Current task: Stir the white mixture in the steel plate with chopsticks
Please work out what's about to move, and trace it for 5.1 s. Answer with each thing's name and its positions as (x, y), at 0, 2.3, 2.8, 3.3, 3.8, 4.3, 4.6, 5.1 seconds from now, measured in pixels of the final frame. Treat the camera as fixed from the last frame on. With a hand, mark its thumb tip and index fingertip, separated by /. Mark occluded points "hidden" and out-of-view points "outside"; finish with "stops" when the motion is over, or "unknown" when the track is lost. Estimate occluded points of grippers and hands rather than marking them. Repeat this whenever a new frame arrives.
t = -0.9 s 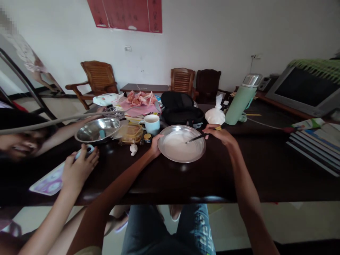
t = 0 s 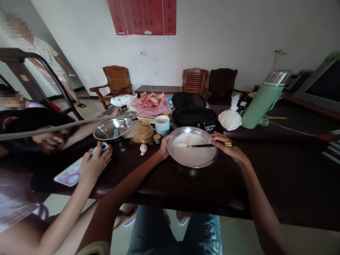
black chopsticks with gold bands: (209, 145) (215, 149) (213, 146) (207, 147) (205, 148) (207, 150) (219, 144) (219, 143)
right hand: (210, 142)/(212, 146) (214, 145)/(214, 148) (213, 143)/(213, 146) (209, 143)/(209, 145) (206, 147)/(206, 148) (210, 148)/(209, 150) (219, 142)/(218, 145) (218, 140)/(218, 143)

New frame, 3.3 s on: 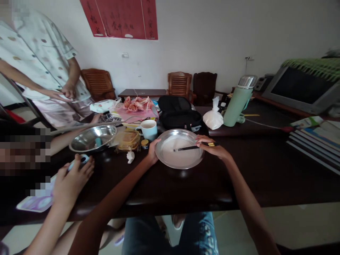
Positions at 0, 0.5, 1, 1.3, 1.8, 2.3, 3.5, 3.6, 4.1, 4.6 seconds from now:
black chopsticks with gold bands: (195, 147) (193, 149) (196, 151) (205, 144) (205, 143) (205, 142) (203, 149) (196, 148) (195, 149) (196, 146)
right hand: (196, 144)/(197, 146) (194, 148)/(195, 149) (197, 149)/(197, 150) (205, 142)/(205, 144) (204, 140)/(205, 143) (203, 140)/(204, 143) (203, 144)/(203, 147) (198, 145)/(198, 148) (197, 144)/(197, 148) (196, 143)/(198, 146)

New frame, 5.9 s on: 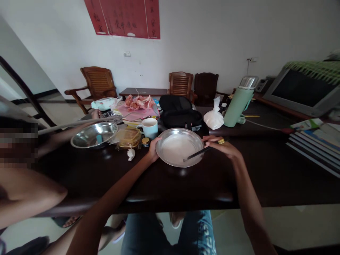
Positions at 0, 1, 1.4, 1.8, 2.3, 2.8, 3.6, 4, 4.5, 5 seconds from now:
black chopsticks with gold bands: (205, 149) (198, 143) (200, 143) (203, 142) (205, 147) (197, 149) (203, 149) (204, 148) (201, 150) (193, 148)

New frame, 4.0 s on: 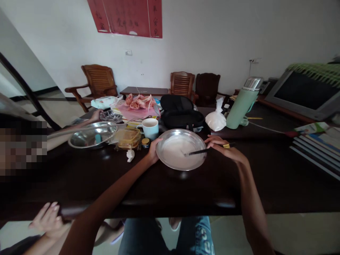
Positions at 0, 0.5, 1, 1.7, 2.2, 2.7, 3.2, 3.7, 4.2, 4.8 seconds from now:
black chopsticks with gold bands: (207, 150) (204, 153) (195, 150) (206, 151) (195, 152) (203, 146) (212, 148) (210, 150) (201, 153) (202, 145)

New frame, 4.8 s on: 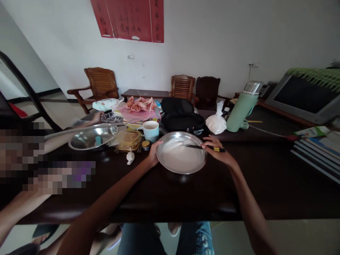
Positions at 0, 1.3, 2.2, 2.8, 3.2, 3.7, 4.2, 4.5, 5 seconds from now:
black chopsticks with gold bands: (202, 147) (200, 149) (205, 147) (210, 154) (207, 153) (196, 154) (206, 147) (200, 154) (196, 151)

